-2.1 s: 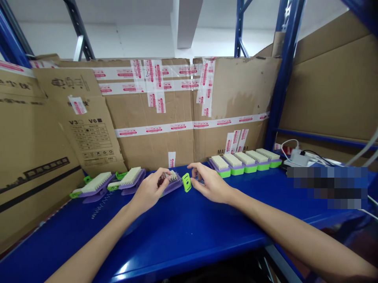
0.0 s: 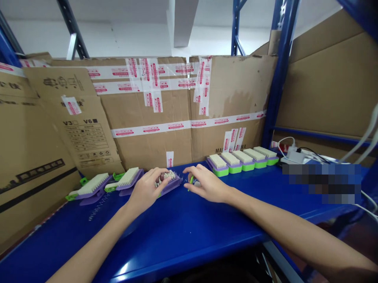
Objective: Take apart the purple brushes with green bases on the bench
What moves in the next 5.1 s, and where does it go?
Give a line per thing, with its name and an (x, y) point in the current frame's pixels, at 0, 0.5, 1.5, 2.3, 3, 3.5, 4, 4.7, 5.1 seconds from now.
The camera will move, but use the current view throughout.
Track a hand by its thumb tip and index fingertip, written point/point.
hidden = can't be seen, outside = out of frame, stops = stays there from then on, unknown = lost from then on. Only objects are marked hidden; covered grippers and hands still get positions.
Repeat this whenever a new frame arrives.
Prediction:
flat green end cap with holes: (191, 182) (195, 191) (198, 202) (203, 201) stops
thin metal coil spring: (184, 180) (185, 185) (186, 190) (187, 189) (186, 188) (187, 188) (190, 190) stops
left hand: (170, 177)/(169, 174) (171, 180)/(173, 177) (170, 181)/(168, 174) (166, 179)/(163, 174) (164, 177)/(163, 174) (165, 176)/(164, 175) (164, 176)/(164, 177) (170, 187)/(163, 172) (169, 185)/(162, 173)
right hand: (185, 185)/(183, 175) (184, 191)/(185, 186) (188, 194)/(187, 188) (190, 194)/(191, 190) (190, 194)/(192, 192) (191, 190)/(194, 192) (194, 180)/(195, 183) (192, 188)/(193, 185) (192, 188)/(193, 184)

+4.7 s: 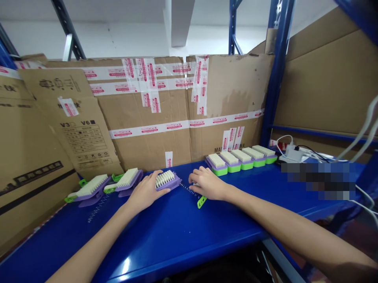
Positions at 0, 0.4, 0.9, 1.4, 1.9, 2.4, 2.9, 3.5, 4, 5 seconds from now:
purple brush body with white bristles: (166, 182) (165, 182) (157, 167) (155, 165) (160, 173) (167, 177) (165, 175) (168, 173) (172, 172) (176, 175)
left hand: (169, 187)/(162, 172) (168, 185)/(161, 173) (161, 171)/(149, 159) (163, 171)/(145, 154) (167, 178)/(155, 161) (167, 181)/(163, 164) (167, 180)/(162, 160) (170, 181)/(162, 157) (170, 181)/(167, 160) (173, 187)/(170, 164)
right hand: (191, 188)/(192, 185) (191, 187)/(192, 183) (193, 186)/(193, 182) (195, 184)/(193, 180) (197, 185)/(193, 180) (198, 187)/(193, 183) (197, 188)/(192, 183) (195, 187)/(192, 182) (184, 185)/(183, 171) (184, 189)/(182, 165)

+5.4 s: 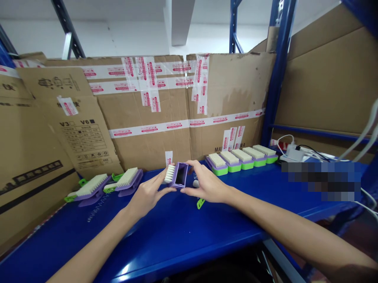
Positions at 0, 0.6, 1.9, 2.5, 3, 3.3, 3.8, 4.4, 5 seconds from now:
purple brush body with white bristles: (177, 175) (178, 177) (178, 178) (176, 183) (178, 182) (179, 181) (183, 181) (180, 177) (172, 178)
green U-shaped clip: hidden hidden (180, 196) (182, 202) (181, 199) (183, 199) (187, 201) (178, 198) (179, 200)
left hand: (173, 189)/(171, 166) (173, 187)/(171, 166) (175, 192)/(169, 166) (179, 202)/(171, 181) (176, 198)/(171, 178) (172, 190)/(171, 181) (171, 185)/(173, 180) (182, 198)/(175, 169) (178, 189)/(171, 169)
right hand: (182, 192)/(182, 166) (183, 192)/(184, 167) (185, 195)/(183, 162) (184, 202)/(180, 168) (185, 198)/(182, 164) (186, 194)/(183, 163) (187, 185)/(186, 160) (185, 186)/(191, 161) (181, 194)/(182, 161)

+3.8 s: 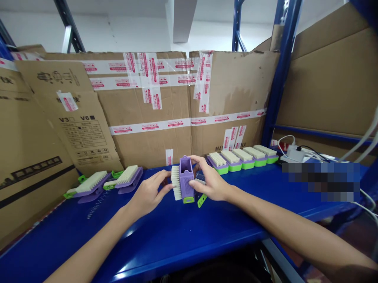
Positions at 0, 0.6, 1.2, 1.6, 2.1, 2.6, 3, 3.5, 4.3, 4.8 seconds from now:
purple brush body with white bristles: (184, 179) (181, 175) (173, 176) (170, 176) (169, 175) (169, 174) (172, 171) (171, 175) (153, 167) (163, 172)
green U-shaped clip: (188, 200) (178, 196) (180, 199) (181, 192) (180, 189) (181, 189) (189, 183) (187, 187) (192, 171) (190, 175)
left hand: (172, 183)/(174, 178) (183, 196)/(176, 167) (179, 187)/(172, 167) (174, 179)/(165, 168) (171, 176)/(163, 168) (169, 175)/(166, 169) (171, 173)/(168, 164) (163, 175)/(167, 166) (147, 161)/(151, 160) (157, 165)/(159, 163)
right hand: (188, 183)/(188, 159) (186, 184)/(192, 159) (182, 192)/(183, 160) (180, 197)/(179, 166) (176, 191)/(178, 171) (176, 192)/(180, 176) (182, 185)/(183, 164) (182, 189)/(181, 167) (186, 180)/(184, 161) (184, 181)/(184, 165)

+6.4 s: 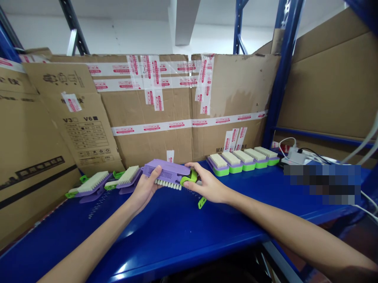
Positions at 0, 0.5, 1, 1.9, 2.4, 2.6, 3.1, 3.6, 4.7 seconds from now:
purple brush body with white bristles: (166, 173) (166, 173) (167, 174) (166, 174) (166, 173) (166, 173) (170, 174) (169, 174) (158, 177)
left hand: (162, 165)/(163, 165) (162, 166)/(164, 166) (163, 166)/(164, 166) (164, 166)/(165, 165) (162, 166)/(164, 166) (163, 166)/(164, 166) (165, 168)/(170, 164) (163, 164)/(170, 166) (148, 157)/(164, 166)

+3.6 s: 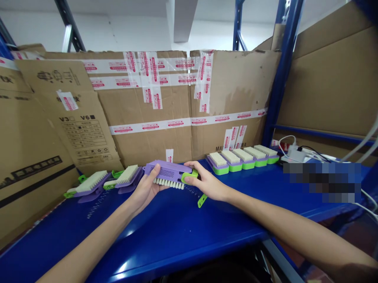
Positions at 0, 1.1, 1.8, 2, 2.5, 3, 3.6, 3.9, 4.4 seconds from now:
purple brush body with white bristles: (168, 173) (157, 176) (163, 174) (165, 173) (169, 172) (170, 171) (173, 171) (173, 172) (178, 176)
green U-shaped clip: (190, 175) (187, 177) (189, 175) (189, 174) (194, 174) (195, 172) (196, 170) (197, 170) (196, 177)
left hand: (162, 163)/(169, 165) (147, 156)/(163, 166) (147, 158)/(164, 163) (148, 158)/(163, 165) (158, 163)/(159, 163) (160, 164)/(157, 161) (165, 166)/(160, 163) (166, 167)/(162, 163) (170, 171)/(168, 166)

